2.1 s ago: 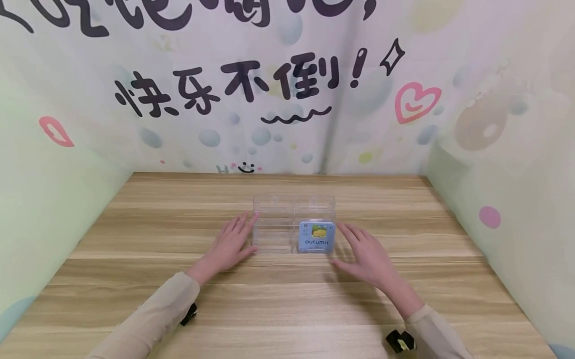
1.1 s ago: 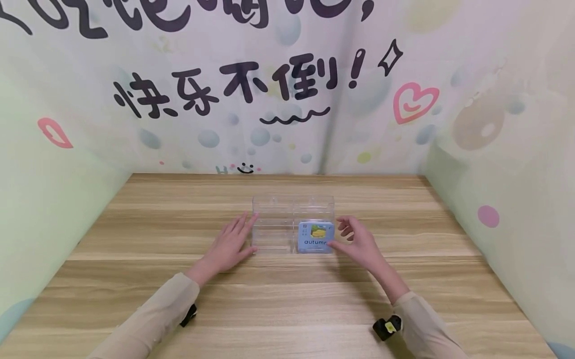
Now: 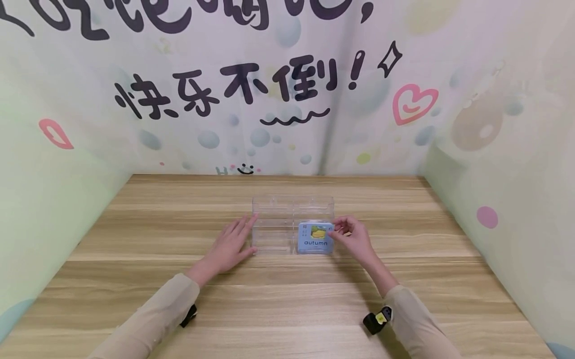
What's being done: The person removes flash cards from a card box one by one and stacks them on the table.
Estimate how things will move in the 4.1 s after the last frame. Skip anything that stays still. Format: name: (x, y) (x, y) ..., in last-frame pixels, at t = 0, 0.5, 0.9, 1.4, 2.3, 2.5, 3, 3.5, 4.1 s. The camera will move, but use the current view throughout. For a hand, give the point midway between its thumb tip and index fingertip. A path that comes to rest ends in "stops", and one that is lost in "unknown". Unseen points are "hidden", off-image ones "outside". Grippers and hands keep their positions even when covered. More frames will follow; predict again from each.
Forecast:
blue "autumn" flash card: (315, 238) (316, 238) (316, 237) (317, 236) (320, 231) (323, 231) (325, 242) (331, 254) (335, 268)
right hand: (330, 228) (330, 228) (331, 227) (334, 226) (340, 222) (343, 223) (344, 232) (349, 242) (352, 253)

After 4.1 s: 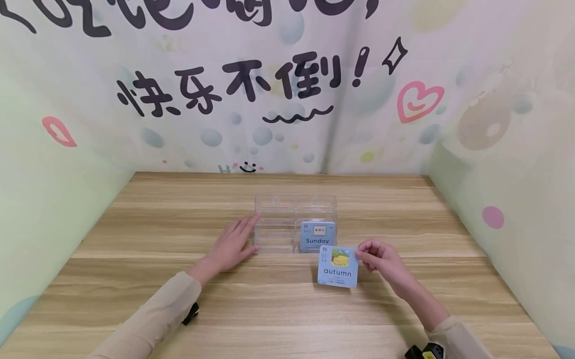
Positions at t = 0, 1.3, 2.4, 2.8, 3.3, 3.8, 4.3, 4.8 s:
blue "autumn" flash card: (338, 267) (337, 297) stops
right hand: (355, 253) (351, 279) (349, 281) (351, 278) (354, 271) (353, 266) (351, 260) (349, 253)

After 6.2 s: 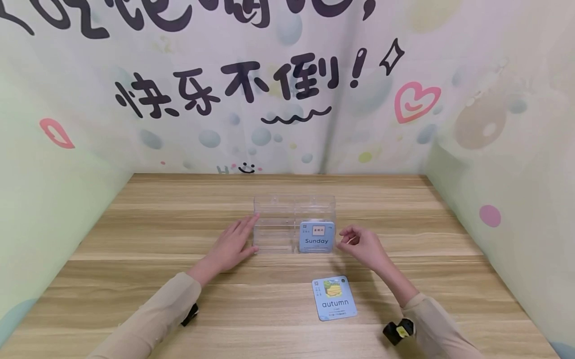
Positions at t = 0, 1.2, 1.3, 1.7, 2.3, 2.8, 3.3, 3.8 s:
right hand: (338, 241) (333, 230) (333, 229) (329, 228) (330, 226) (330, 224) (334, 223) (335, 221)

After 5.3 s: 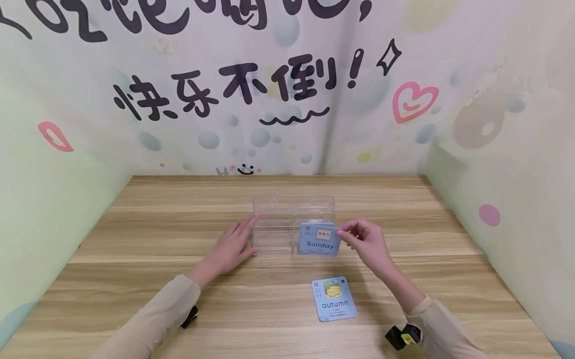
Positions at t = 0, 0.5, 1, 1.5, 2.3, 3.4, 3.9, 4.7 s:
blue "Sunday" flash card: (320, 240) (322, 246) (324, 255) (327, 266) (331, 278) (333, 291) (334, 294) (334, 297)
right hand: (339, 232) (341, 238) (343, 245) (344, 255) (347, 263) (344, 274) (343, 276) (343, 279)

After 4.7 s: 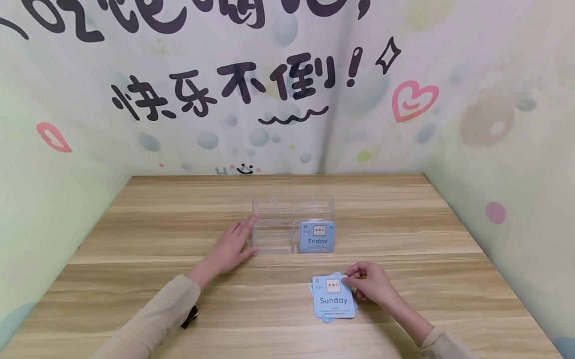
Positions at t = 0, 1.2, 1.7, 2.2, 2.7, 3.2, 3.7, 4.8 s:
right hand: (343, 278) (345, 279) (345, 273) (346, 261) (343, 250) (339, 243) (337, 232) (330, 226)

